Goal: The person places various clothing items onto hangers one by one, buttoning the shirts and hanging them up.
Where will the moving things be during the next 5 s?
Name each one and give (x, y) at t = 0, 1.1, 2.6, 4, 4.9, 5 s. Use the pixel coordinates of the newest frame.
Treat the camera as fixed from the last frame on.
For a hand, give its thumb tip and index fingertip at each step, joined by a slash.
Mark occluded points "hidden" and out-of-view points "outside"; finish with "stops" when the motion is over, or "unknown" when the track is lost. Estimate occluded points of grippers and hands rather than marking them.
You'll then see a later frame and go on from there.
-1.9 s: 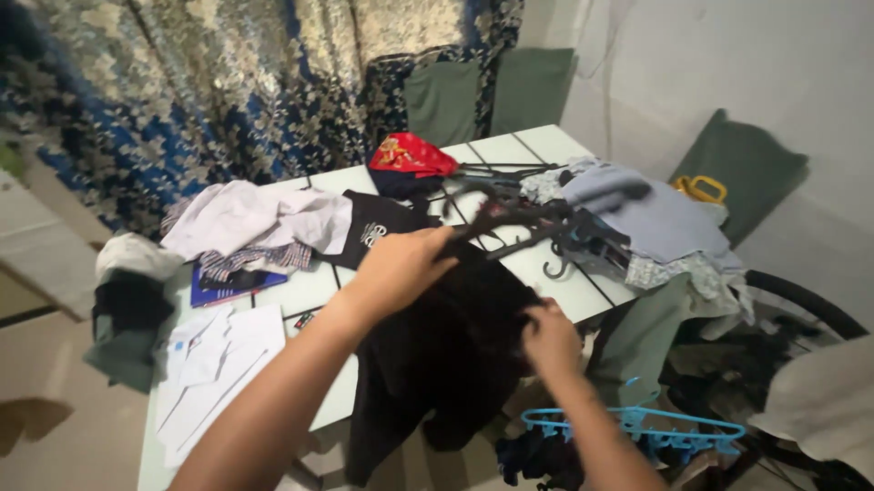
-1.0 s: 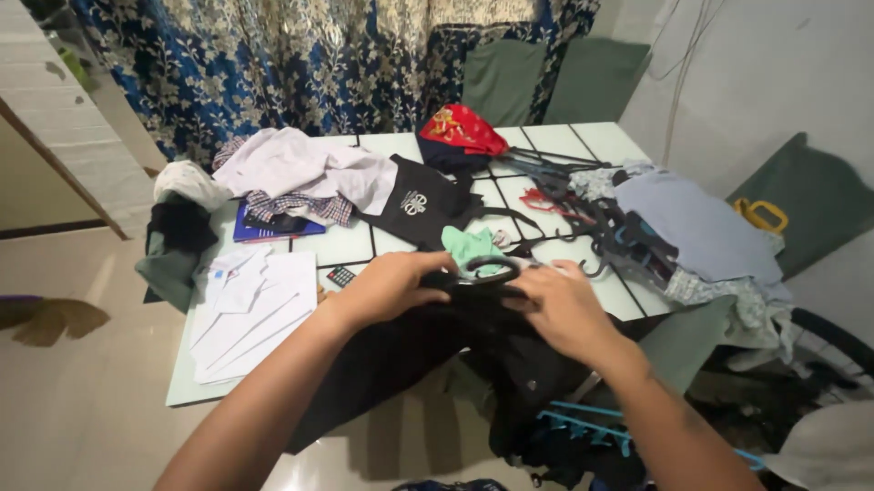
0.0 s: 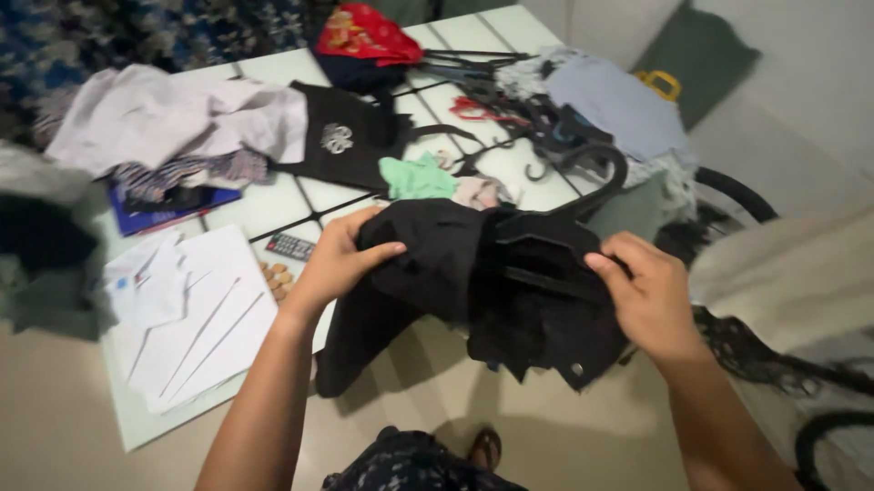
black garment: (471, 286) outside (639, 91) hidden hidden hidden
black plastic hanger with wide neck: (553, 235) outside hidden hidden hidden hidden
white collared shirt: (178, 120) (178, 120) (178, 120) (178, 120) (195, 111) (195, 105)
left hand: (407, 249)/(407, 221) (674, 385)/(669, 374) (654, 113)/(631, 97) (305, 295)/(271, 272) (162, 230)/(134, 212) (151, 224)/(122, 205)
right hand: (591, 258)/(605, 258) outside (660, 91)/(652, 79) (345, 208)/(326, 188) (192, 154)/(183, 135) (176, 126)/(170, 108)

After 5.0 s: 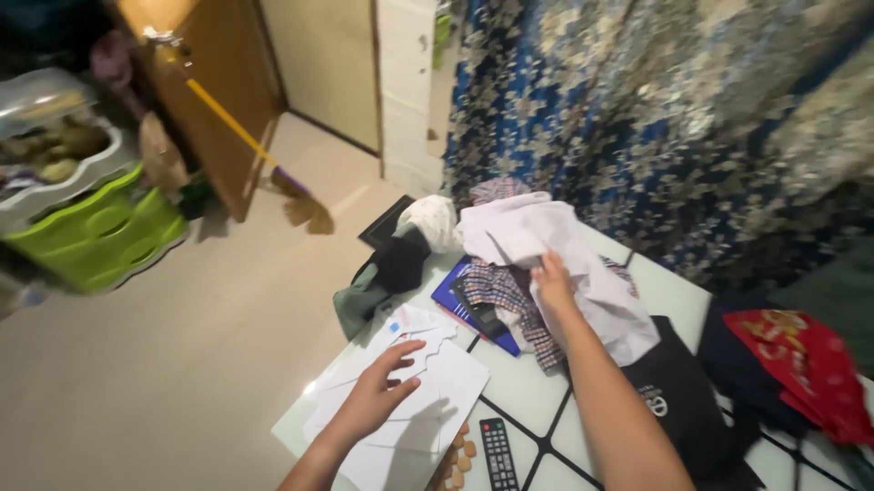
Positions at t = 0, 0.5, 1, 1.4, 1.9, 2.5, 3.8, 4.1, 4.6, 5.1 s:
white collared shirt: (560, 266) (638, 373) outside outside outside outside outside outside outside outside
left hand: (417, 383)/(421, 347) (524, 331)/(516, 266) outside (696, 423)/(703, 423) (697, 444)/(704, 433) (703, 430)/(716, 417) outside (595, 457)/(588, 438) (644, 427)/(632, 420) outside
right hand: (529, 277)/(541, 259) outside outside outside outside outside outside outside outside outside

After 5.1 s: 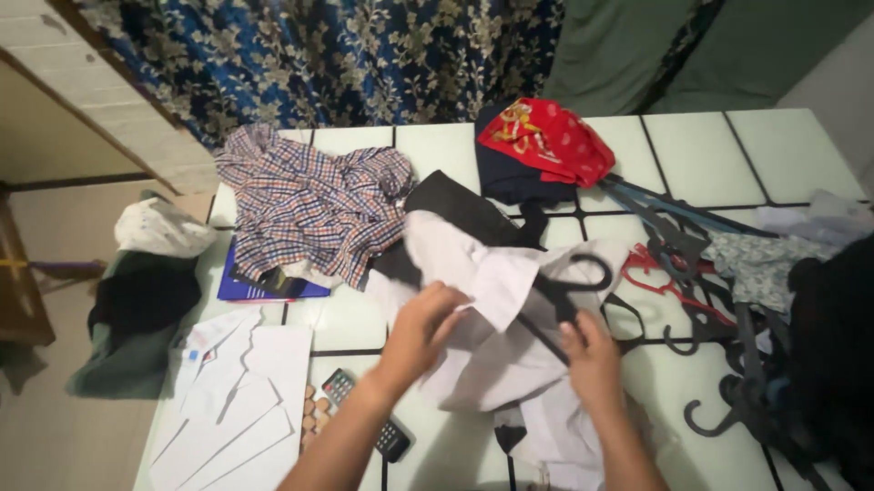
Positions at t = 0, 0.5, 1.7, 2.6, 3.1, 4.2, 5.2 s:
white collared shirt: (498, 334) (499, 346) (493, 327) (324, 395) (419, 384) (458, 361) (462, 369)
black plastic hanger: (560, 300) (548, 319) (482, 276) (503, 39) (462, 265) hidden hidden
left hand: (463, 313)/(467, 301) (438, 319)/(435, 282) (364, 306)/(367, 296) (93, 309)/(27, 250) (362, 288)/(362, 251) (438, 310)/(432, 311) (458, 312)/(454, 310)
right hand: (563, 325)/(571, 315) (547, 348)/(545, 338) (603, 237)/(605, 237) (594, 406)/(653, 361) (527, 316)/(538, 286) (473, 295)/(457, 285) (481, 303)/(490, 291)

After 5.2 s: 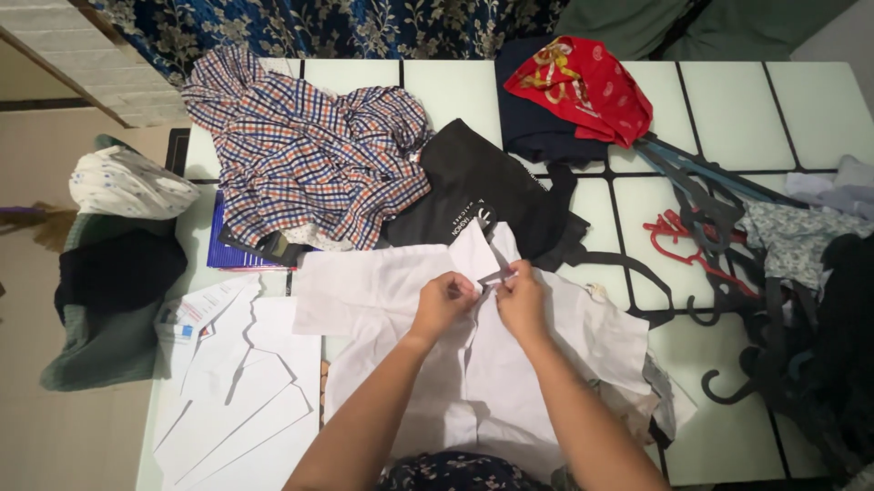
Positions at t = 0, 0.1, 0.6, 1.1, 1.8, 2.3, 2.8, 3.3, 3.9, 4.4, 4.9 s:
right hand: (497, 284)/(508, 271) (498, 283)/(506, 271) (509, 280)/(509, 272) (491, 294)/(497, 283) (493, 304)/(489, 286) (484, 300)/(493, 290) (491, 302)/(498, 297) (485, 302)/(496, 284) (487, 310)/(494, 289) (490, 309)/(496, 293) (480, 305)/(488, 290)

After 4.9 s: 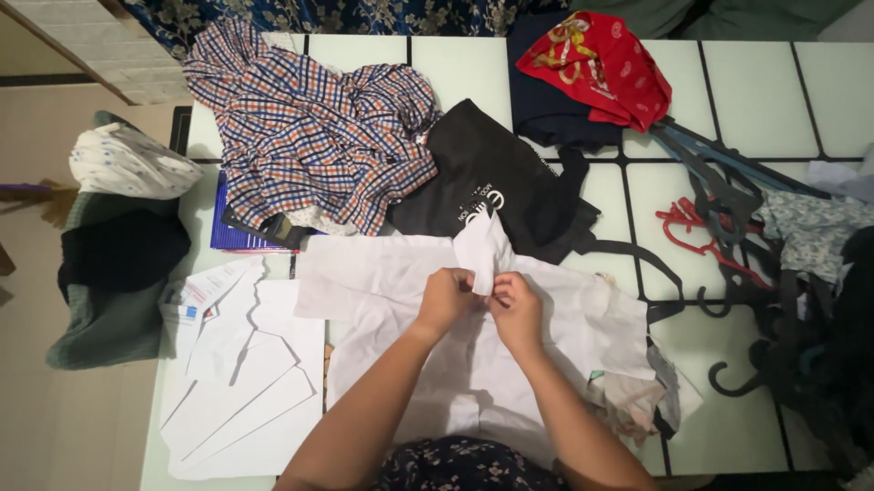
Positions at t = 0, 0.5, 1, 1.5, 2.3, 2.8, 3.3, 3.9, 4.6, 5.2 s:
white collared shirt: (481, 345) (481, 345) (481, 345) (479, 345) (479, 346) (482, 348) (479, 349) (473, 353) (559, 456) outside
left hand: (483, 301)/(476, 294) (480, 297)/(474, 295) (483, 292)/(475, 292) (481, 294)/(479, 290) (475, 300)/(471, 298) (490, 296)/(468, 288) (475, 290)/(470, 282) (414, 264)/(418, 237) (477, 203)/(468, 156) (723, 297)/(761, 258)
right hand: (486, 297)/(495, 282) (495, 299)/(500, 281) (485, 301)/(491, 284) (491, 297)/(498, 287) (492, 301)/(497, 285) (488, 296)/(492, 288) (482, 300)/(492, 292) (518, 279)/(528, 251) (814, 339)/(841, 303) outside

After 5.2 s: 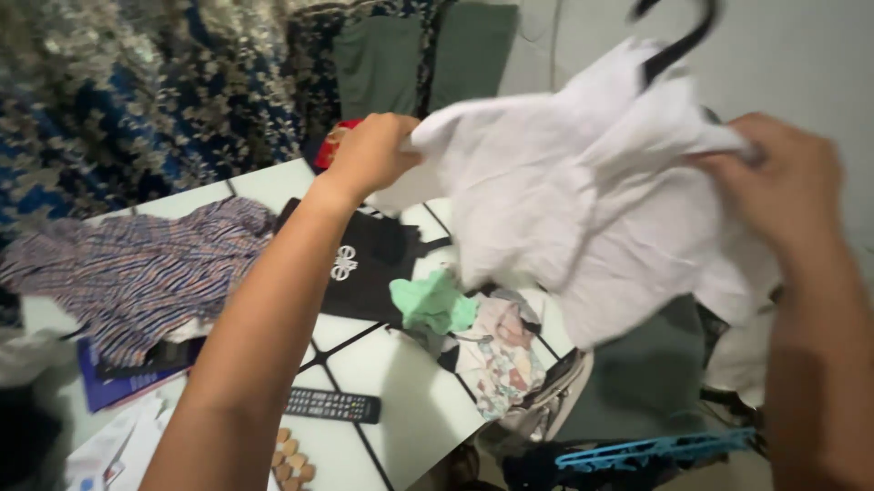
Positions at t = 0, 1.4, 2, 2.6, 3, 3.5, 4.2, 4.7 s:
white collared shirt: (587, 198) (646, 184) (600, 162) stops
plaid shirt: (143, 273) (143, 273) (143, 273) (195, 273) (163, 272) (157, 171) (350, 246) outside
left hand: (422, 158)/(421, 135) (564, 206)/(574, 176) (381, 253)/(370, 217) (168, 389)/(137, 364) (130, 363)/(87, 327) (26, 73)/(41, 56) (126, 135)/(129, 11) outside
right hand: (700, 157)/(725, 138) (623, 229)/(627, 206) (454, 228)/(447, 203) (286, 288)/(273, 273) (229, 226)/(224, 226) (157, 142)/(138, 47) (605, 107)/outside (647, 414)/(619, 400)

